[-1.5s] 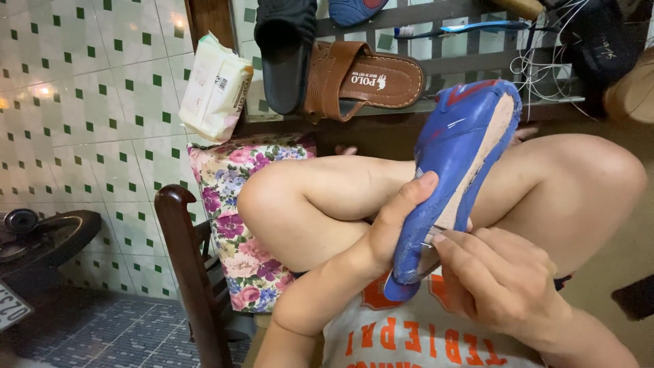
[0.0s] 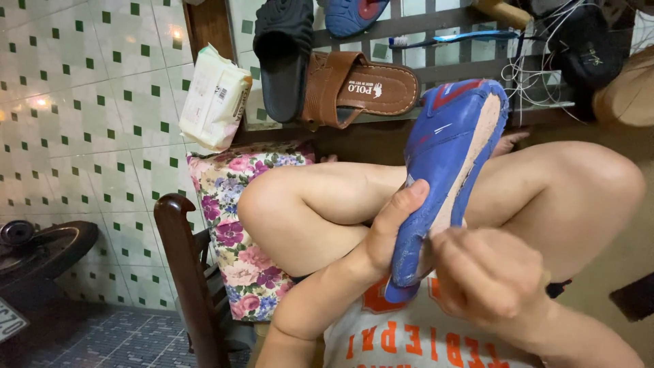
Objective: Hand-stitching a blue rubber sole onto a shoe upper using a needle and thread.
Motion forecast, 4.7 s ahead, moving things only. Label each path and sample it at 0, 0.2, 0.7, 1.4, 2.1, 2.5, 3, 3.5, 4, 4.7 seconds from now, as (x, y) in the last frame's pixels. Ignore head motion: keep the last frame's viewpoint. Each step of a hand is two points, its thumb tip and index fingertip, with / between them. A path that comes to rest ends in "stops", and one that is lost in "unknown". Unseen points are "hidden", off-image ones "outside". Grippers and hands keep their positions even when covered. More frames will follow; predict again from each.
small blade tool with yellowish handle: (482, 254) (481, 253) (484, 260) (490, 256) (498, 265) (503, 264) (498, 267) (502, 254) (501, 246) (501, 244)
left hand: (421, 182)/(456, 211) (421, 183)/(451, 210) (425, 187)/(447, 212) (429, 191)/(444, 215) (432, 195)/(449, 197) (431, 196)/(447, 187) (432, 195)/(449, 185) (435, 194)/(447, 195) (435, 194)/(452, 197) (433, 192)/(446, 209)
right hand: (443, 252)/(437, 240) (444, 255)/(435, 239) (442, 256)/(434, 238) (437, 249)/(441, 244) (447, 251)/(446, 249) (452, 257)/(443, 239) (443, 259)/(441, 245) (451, 243)/(452, 240) (444, 243)/(451, 240) (448, 250)/(449, 235)

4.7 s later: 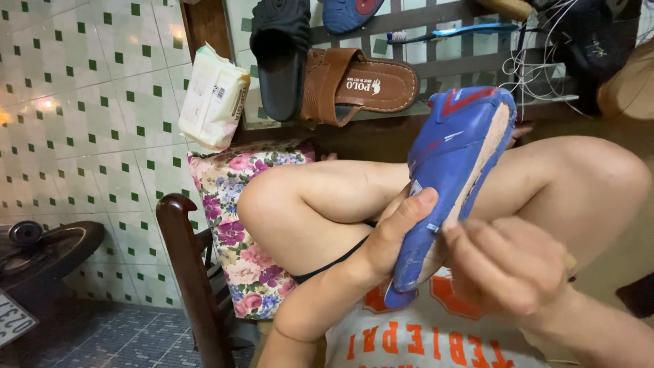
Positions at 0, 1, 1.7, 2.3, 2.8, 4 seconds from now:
small blade tool with yellowish handle: (501, 244) (486, 254) (484, 248) (479, 257) (476, 260) (479, 255)
right hand: (446, 251)/(447, 236) (442, 256)/(440, 244) (430, 244)/(437, 241) (429, 251)/(436, 245) (427, 256)/(434, 248) (426, 250)/(434, 243)

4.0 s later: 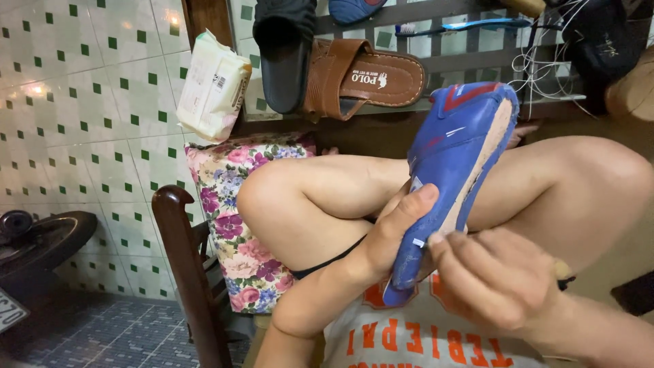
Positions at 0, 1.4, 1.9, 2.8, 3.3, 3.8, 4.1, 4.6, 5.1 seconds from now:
blue shoe upper without sole: (454, 179) (452, 183) (452, 182) (449, 179) (447, 179) (443, 177) (439, 172) (409, 157) (397, 145)
small blade tool with yellowish handle: (492, 257) (500, 257) (498, 257) (495, 249) (490, 246) (482, 247) (482, 254) (455, 280) (456, 271)
left hand: (432, 188)/(447, 203) (436, 195)/(452, 188) (435, 193)/(452, 187) (432, 189)/(451, 189) (429, 190)/(442, 196) (426, 187)/(446, 191) (422, 179)/(447, 199) (409, 175)/(410, 165) (407, 174)/(391, 144)
right hand: (437, 250)/(445, 243) (446, 249)/(447, 244) (442, 250)/(445, 243) (445, 245)/(447, 238) (439, 245)/(444, 238) (428, 246)/(436, 243) (452, 250)/(442, 244) (417, 247)/(418, 240) (419, 235)/(423, 239)

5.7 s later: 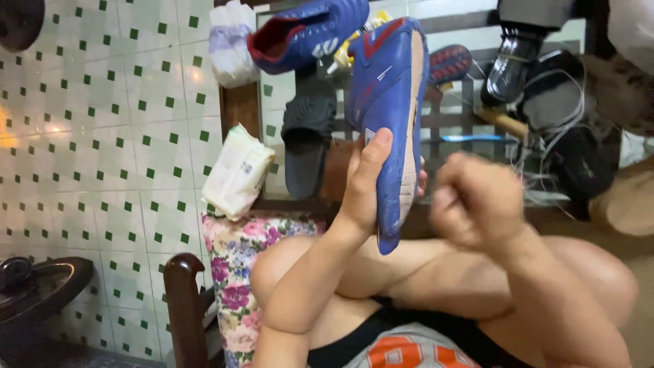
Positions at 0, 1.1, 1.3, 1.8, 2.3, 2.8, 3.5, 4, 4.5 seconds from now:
blue shoe upper without sole: (390, 127) (402, 98) (379, 92) (327, 67) (320, 64) stops
small blade tool with yellowish handle: hidden hidden hidden (434, 156) (427, 142) (422, 133) (418, 129) stops
left hand: (387, 133)/(406, 142) (373, 101)/(422, 124) (354, 110)/(417, 117) (333, 117)/(385, 84) (318, 109)/(364, 69) (314, 105)/(362, 66) stops
right hand: (448, 190)/(444, 190) (438, 175)/(436, 163) (417, 176)/(417, 171) (393, 159)/(394, 159) (381, 146)/(380, 147) (378, 134)/(379, 136) stops

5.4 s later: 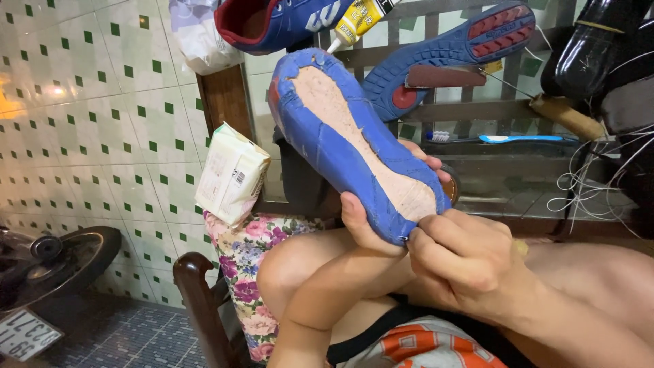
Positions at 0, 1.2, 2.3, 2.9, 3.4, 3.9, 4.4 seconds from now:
right hand: (419, 241)/(415, 239) (418, 244)/(421, 247) (422, 237)/(418, 241) (420, 245)/(419, 246) (429, 244)/(423, 245) (431, 235)/(426, 236) (429, 246)/(423, 240)

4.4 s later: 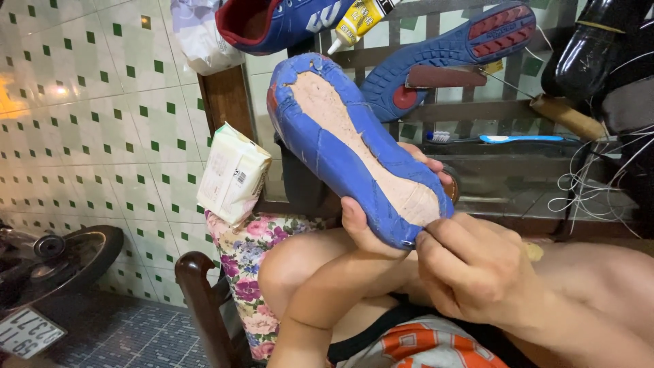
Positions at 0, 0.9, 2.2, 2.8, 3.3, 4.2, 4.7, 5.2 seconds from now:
blue shoe upper without sole: (358, 150) (357, 149) (356, 149) (358, 150) (361, 149) (375, 150) (376, 154) (348, 147)
small blade tool with yellowish handle: (474, 247) (477, 240) (480, 247) (474, 244) (474, 237) (480, 231) (478, 230) (480, 239)
left hand: (349, 204)/(410, 156) (347, 201)/(408, 157) (345, 203)/(410, 158) (347, 204)/(413, 159) (348, 202)/(418, 163) (360, 197)/(435, 168) (363, 203)/(437, 171) (341, 203)/(400, 153)
right hand: (429, 246)/(423, 240) (433, 242)/(426, 238) (433, 240)/(427, 239) (430, 244)/(426, 237) (432, 246)/(423, 238) (439, 255)/(427, 242) (441, 256)/(428, 244) (436, 250)/(424, 237)

